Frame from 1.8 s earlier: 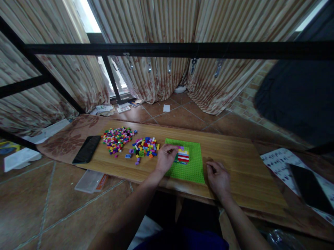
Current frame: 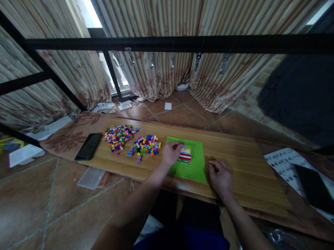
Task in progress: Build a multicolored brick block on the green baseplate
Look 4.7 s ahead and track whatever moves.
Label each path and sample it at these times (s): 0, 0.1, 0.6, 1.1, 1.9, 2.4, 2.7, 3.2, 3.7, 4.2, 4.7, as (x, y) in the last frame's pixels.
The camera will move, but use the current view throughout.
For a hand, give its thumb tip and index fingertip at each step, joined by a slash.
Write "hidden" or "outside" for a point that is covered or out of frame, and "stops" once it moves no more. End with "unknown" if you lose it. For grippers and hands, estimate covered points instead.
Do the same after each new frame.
yellow brick: (160, 144) (160, 144) (160, 144) (160, 144) (160, 144) (165, 145) (181, 155) (188, 162) (190, 151) (185, 149) hidden
left hand: (181, 145)/(182, 147) (181, 145)/(182, 146) (181, 145)/(182, 146) (167, 146)/(170, 146) (157, 149)/(160, 142) (166, 149)/(167, 144) (183, 160)/(182, 153) (189, 168)/(191, 161) (177, 151)/(180, 145) (182, 147)/(185, 145) (183, 148)/(185, 146)
right hand: (211, 164)/(208, 163) (211, 164)/(208, 163) (210, 164)/(207, 163) (210, 165)/(207, 163) (210, 165)/(208, 163) (210, 165)/(207, 163) (210, 164)/(207, 163) (191, 166)/(188, 163) (193, 152)/(189, 152) (189, 150)/(184, 151) (189, 150)/(185, 151)

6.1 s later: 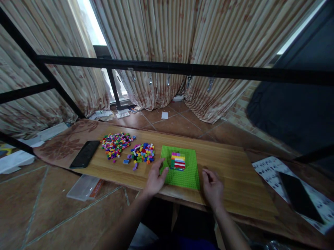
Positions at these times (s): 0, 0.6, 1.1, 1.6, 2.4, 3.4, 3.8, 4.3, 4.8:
left hand: (167, 169)/(166, 160) (168, 174)/(172, 163) (171, 172)/(172, 164) (172, 166)/(171, 165) (169, 166)/(171, 163) stops
right hand: (204, 173)/(202, 171) (196, 175)/(193, 174) (181, 171)/(183, 163) (181, 171)/(183, 164) (178, 167)/(183, 150) (177, 167)/(182, 151) stops

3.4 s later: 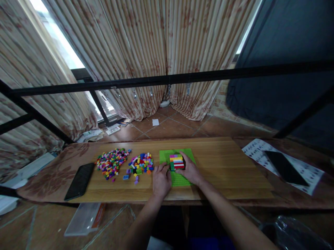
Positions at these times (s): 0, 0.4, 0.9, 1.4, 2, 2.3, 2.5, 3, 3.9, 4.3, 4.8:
left hand: (168, 172)/(171, 166) (168, 172)/(171, 166) (168, 172)/(170, 167) (169, 172)/(170, 166) (171, 171)/(171, 165) (171, 171)/(171, 167) (171, 171)/(171, 167) (171, 172)/(171, 167) (137, 183)/(136, 178) (138, 182)/(138, 178) (128, 180)/(127, 175)

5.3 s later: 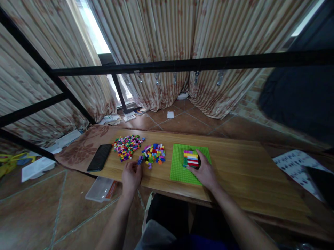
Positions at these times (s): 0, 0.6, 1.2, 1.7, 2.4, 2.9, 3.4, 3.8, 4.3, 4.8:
light blue brick: (140, 162) (171, 164) (183, 159) (184, 155) (185, 155) hidden hidden hidden (185, 157) (185, 157)
left hand: (140, 165)/(139, 164) (171, 167)/(169, 165) (180, 162)/(182, 160) (183, 159)/(187, 156) (185, 157)/(184, 155) (188, 156)/(184, 157) (186, 155)/(185, 156) stops

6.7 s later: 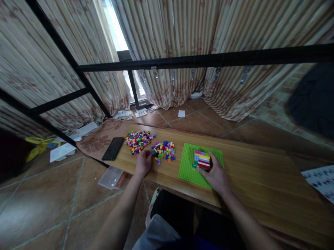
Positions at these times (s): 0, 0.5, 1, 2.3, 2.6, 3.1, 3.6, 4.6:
light purple brick: (151, 154) (151, 156) (177, 164) (194, 163) (195, 161) (196, 160) (196, 161) (197, 163)
left hand: (151, 155)/(152, 154) (154, 158)/(153, 155) (178, 167)/(179, 163) (193, 164)/(194, 157) (196, 160)/(195, 159) (199, 161)/(195, 159) (197, 161)/(196, 158) (160, 163)/(162, 161)

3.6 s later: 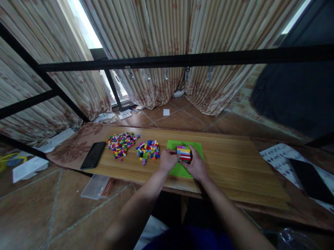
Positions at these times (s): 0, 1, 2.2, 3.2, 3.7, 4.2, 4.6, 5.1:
left hand: (180, 155)/(179, 153) (145, 163)/(147, 161) (138, 157)/(139, 150) stops
right hand: (181, 160)/(188, 145) (182, 161)/(190, 144) (150, 150)/(148, 148) (144, 145)/(142, 148) (146, 148)/(144, 149) unknown

